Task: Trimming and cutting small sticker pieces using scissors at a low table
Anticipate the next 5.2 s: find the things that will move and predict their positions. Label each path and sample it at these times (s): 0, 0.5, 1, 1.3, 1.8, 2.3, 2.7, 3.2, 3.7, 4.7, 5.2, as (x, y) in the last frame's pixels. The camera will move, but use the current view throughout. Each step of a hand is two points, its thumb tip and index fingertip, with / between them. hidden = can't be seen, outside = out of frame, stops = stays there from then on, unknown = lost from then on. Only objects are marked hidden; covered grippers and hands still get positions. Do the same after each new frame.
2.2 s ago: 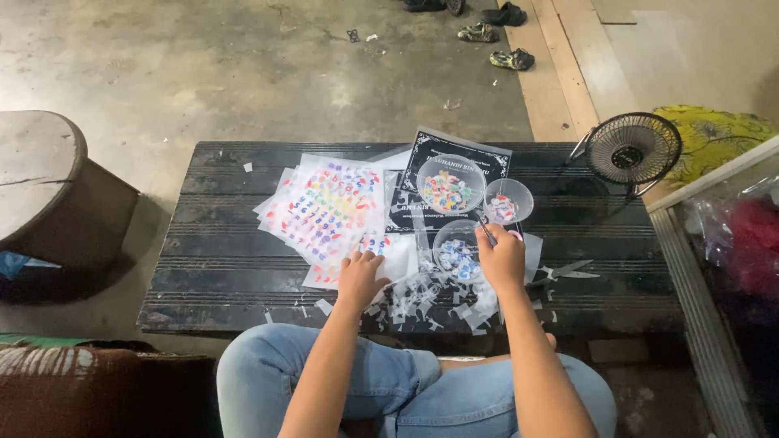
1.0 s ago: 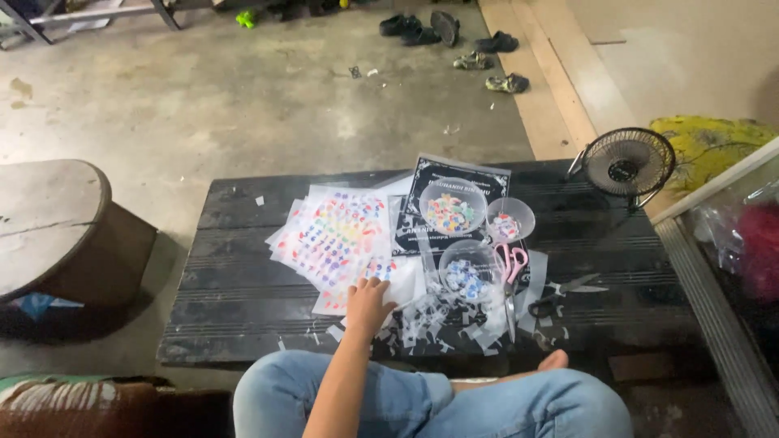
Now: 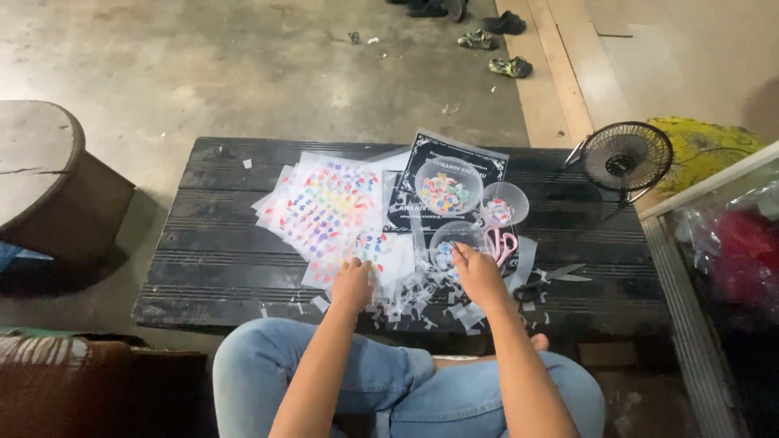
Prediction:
small metal snips: (459, 252) (447, 256) (444, 257) (430, 262) (432, 257) (455, 255) (461, 254) (467, 250) (477, 258) (472, 259) (470, 263)
strip of number stickers: hidden hidden (376, 261) (396, 262) (405, 259) (431, 234) (434, 237) (440, 253) (441, 256) (437, 246) (448, 250)
left hand: (369, 288)/(368, 266) (367, 294)/(369, 285) (381, 262)/(380, 260) (388, 256)/(386, 256) (393, 254)/(387, 255) (378, 258)/(376, 254) (391, 298)/(383, 271) (394, 279)/(385, 267) (415, 270)/(419, 264) (412, 265)/(413, 259) (425, 279)/(426, 273)
right hand: (453, 252)/(453, 251) (446, 255)/(443, 253) (442, 258)/(433, 254) (422, 273)/(422, 264) (413, 273)/(423, 257) (435, 258)/(443, 256) (439, 254)/(447, 255) (459, 258)/(456, 258) (454, 262)/(448, 241) (448, 263)/(456, 252) (449, 259)/(448, 266)

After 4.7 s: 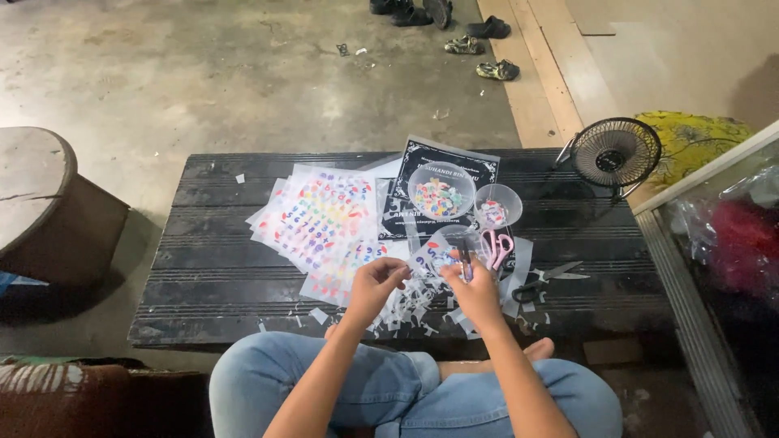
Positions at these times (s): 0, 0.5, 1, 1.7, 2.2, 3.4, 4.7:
small metal snips: (466, 265) (464, 270) (426, 265) (413, 269) stops
strip of number stickers: (431, 253) (441, 258) (397, 243) (426, 259) (425, 255) (424, 246) (429, 247)
left hand: (405, 274)/(407, 267) (419, 288)/(419, 282) (389, 256)/(384, 247) (402, 267)/(401, 259) (401, 267)/(400, 259) (395, 261)/(393, 253) (401, 265)/(399, 258)
right hand: (442, 271)/(450, 259) (442, 266)/(442, 274) (437, 266)/(422, 273) (419, 274)/(404, 286) (418, 271)/(410, 291) (416, 270)/(405, 289) (419, 279)/(409, 269)

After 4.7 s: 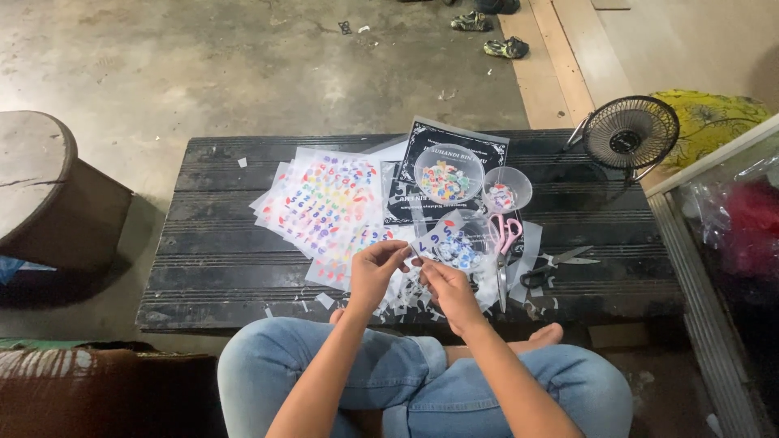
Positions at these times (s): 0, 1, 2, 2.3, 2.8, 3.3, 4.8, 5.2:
small metal snips: (421, 257) (417, 264) (411, 270) (409, 275) (413, 277) (413, 278) (424, 265) (430, 256)
strip of number stickers: (437, 235) (432, 247) (429, 260) (426, 260) (410, 262) (406, 267) (402, 261) (408, 250)
left hand: (409, 253)/(407, 246) (405, 261)/(404, 255) (402, 272)/(400, 265) (402, 274)/(399, 267) (395, 273)/(397, 268) (395, 273)/(397, 269) (401, 281)/(401, 281) (403, 267)/(400, 264)
right hand: (427, 267)/(417, 257) (419, 266)/(409, 272) (418, 276)/(412, 273) (417, 277)/(409, 277) (413, 282)/(408, 291) (412, 283)/(408, 292) (417, 277)/(406, 270) (420, 265)/(411, 258)

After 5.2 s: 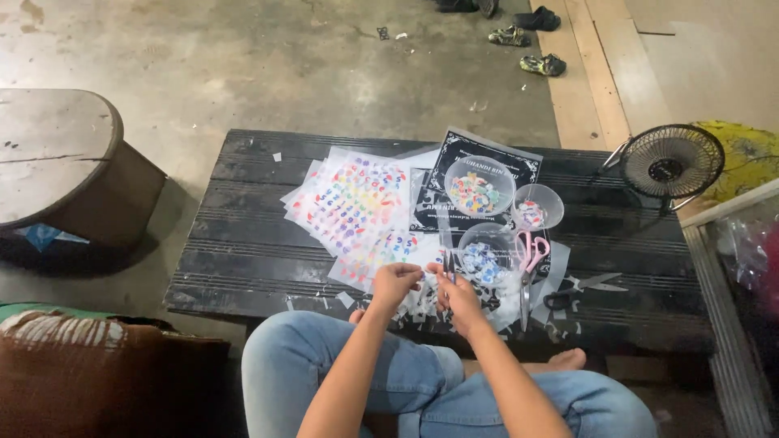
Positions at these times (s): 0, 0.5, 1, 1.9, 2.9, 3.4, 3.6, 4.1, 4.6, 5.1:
small metal snips: (449, 268) (460, 264) (482, 257) (449, 266) stops
strip of number stickers: (427, 259) (437, 253) (467, 233) (425, 258) hidden hidden hidden hidden hidden hidden
small blue number sticker piece: hidden hidden hidden (414, 265) (434, 261) (437, 261) stops
left hand: (421, 275)/(417, 272) (426, 273)/(423, 268) (429, 277)/(427, 272) (418, 265)/(412, 262) (429, 264)/(426, 261) (432, 265)/(429, 260) (434, 267)/(431, 262) stops
right hand: (438, 276)/(430, 268) (447, 270)/(438, 261) (476, 249)/(465, 246) (443, 270)/(437, 270) (454, 279)/(444, 271) (455, 277)/(444, 271) (456, 279)/(447, 269) stops

